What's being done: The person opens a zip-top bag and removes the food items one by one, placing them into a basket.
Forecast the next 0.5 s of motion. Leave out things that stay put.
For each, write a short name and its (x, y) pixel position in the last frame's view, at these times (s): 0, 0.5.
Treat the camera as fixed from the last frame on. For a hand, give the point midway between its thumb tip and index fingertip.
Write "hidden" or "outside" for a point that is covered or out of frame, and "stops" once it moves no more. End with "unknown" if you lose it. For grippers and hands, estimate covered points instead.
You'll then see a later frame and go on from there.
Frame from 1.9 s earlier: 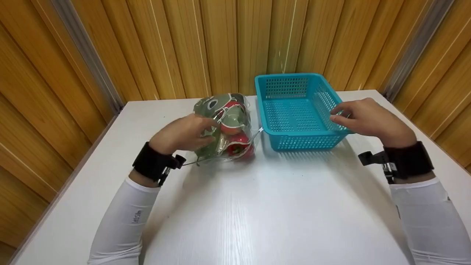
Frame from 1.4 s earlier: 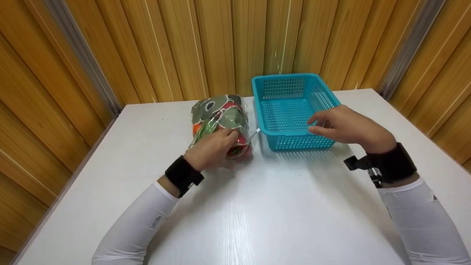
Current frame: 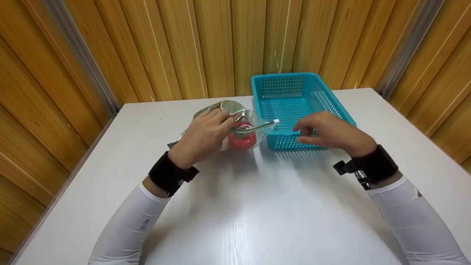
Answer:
right hand: (300, 138) (312, 136)

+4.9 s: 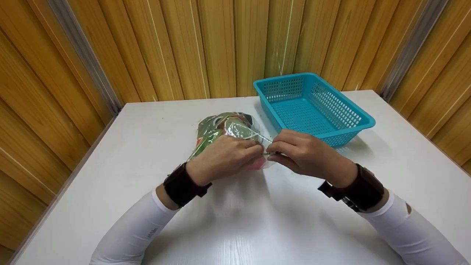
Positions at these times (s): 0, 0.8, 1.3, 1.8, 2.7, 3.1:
green printed zip-top bag: (228, 137) (228, 138) (229, 137) (232, 136) (242, 133) (246, 130)
red bell pepper: (257, 162) (254, 171) (252, 166) (259, 156) (265, 141) (266, 134)
left hand: (262, 157) (261, 163) (262, 160) (256, 153) (237, 147) (217, 140)
right hand: (273, 159) (275, 161) (278, 157) (289, 140) (303, 119) (309, 114)

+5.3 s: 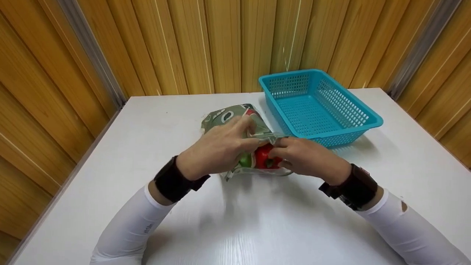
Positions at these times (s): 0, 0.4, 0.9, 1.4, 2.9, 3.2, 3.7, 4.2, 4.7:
red bell pepper: (267, 158) (266, 160) (269, 159) (292, 126) (303, 126) stops
long green pepper: (246, 160) (246, 160) (246, 160) (246, 160) (246, 160) (246, 160) (251, 159) (256, 148) (267, 138)
right hand: (278, 165) (273, 174) (276, 163) (311, 118) (311, 125) (303, 118) (258, 176) (261, 170) (286, 147)

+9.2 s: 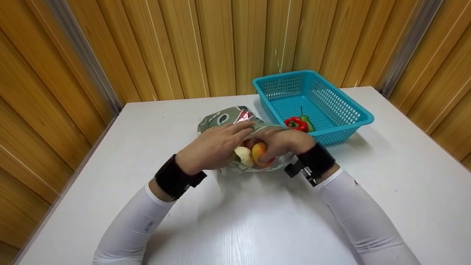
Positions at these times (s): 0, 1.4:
yellow-red peach: (262, 153) (320, 98)
right hand: (257, 155) (317, 99)

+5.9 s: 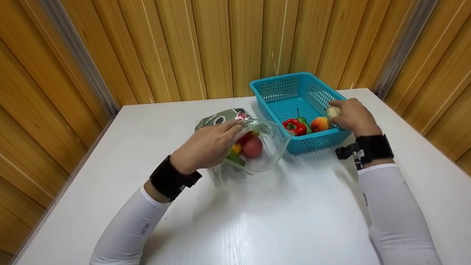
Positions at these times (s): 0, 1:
right hand: (335, 114) (299, 120)

